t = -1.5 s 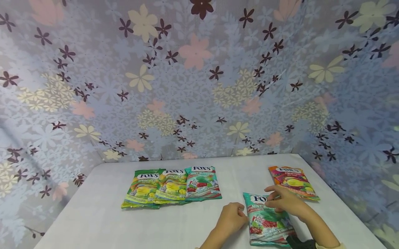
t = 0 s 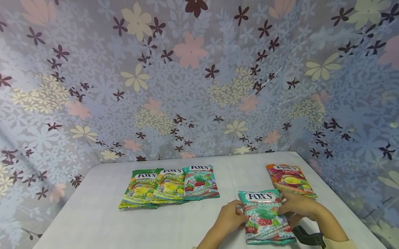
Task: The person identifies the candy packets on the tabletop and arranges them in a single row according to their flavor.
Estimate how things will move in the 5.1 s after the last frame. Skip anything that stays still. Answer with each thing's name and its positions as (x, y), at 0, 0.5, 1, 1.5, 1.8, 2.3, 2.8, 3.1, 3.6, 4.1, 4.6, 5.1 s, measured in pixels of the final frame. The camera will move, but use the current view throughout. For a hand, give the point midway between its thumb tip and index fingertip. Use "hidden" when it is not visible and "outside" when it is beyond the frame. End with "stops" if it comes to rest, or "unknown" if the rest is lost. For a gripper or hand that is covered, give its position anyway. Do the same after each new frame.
teal Fox's Mint Blossom candy packet: (266, 217) (258, 215) (249, 212) (238, 207) (232, 204) (231, 202) (231, 203) (231, 203) (232, 194) (231, 185) (230, 181) (229, 182)
left hand: (251, 209) (244, 206) (237, 205) (226, 198) (220, 196) (220, 195) (219, 195) (219, 194) (221, 184) (221, 176) (218, 173) (218, 174)
right hand: (281, 206) (275, 203) (265, 201) (254, 195) (249, 193) (248, 191) (248, 193) (248, 193) (249, 184) (247, 176) stops

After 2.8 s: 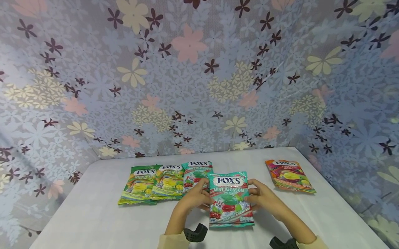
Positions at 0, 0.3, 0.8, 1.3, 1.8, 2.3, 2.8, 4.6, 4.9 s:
teal Fox's Mint Blossom candy packet: (230, 200) (230, 199) (231, 190) (230, 181) (229, 178) stops
left hand: (218, 191) (219, 191) (220, 180) (220, 173) (218, 170) (217, 171) (218, 173) unknown
right hand: (247, 189) (247, 190) (248, 180) (246, 172) (245, 171) (244, 171) (245, 172) (309, 174) (309, 175)

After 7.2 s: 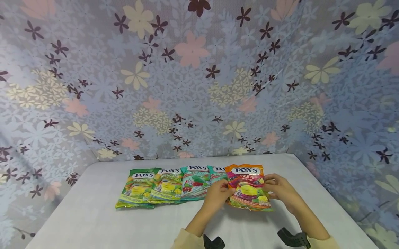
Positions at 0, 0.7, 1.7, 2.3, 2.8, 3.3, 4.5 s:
orange Fox's Fruits candy packet: (247, 187) (229, 189) (227, 190) (227, 190) (227, 191) (232, 192) (255, 182)
left hand: (239, 186) (221, 184) (219, 184) (219, 185) (220, 186) (221, 193) (244, 183)
right hand: (266, 181) (248, 183) (246, 185) (246, 185) (247, 186) (250, 187) (272, 178)

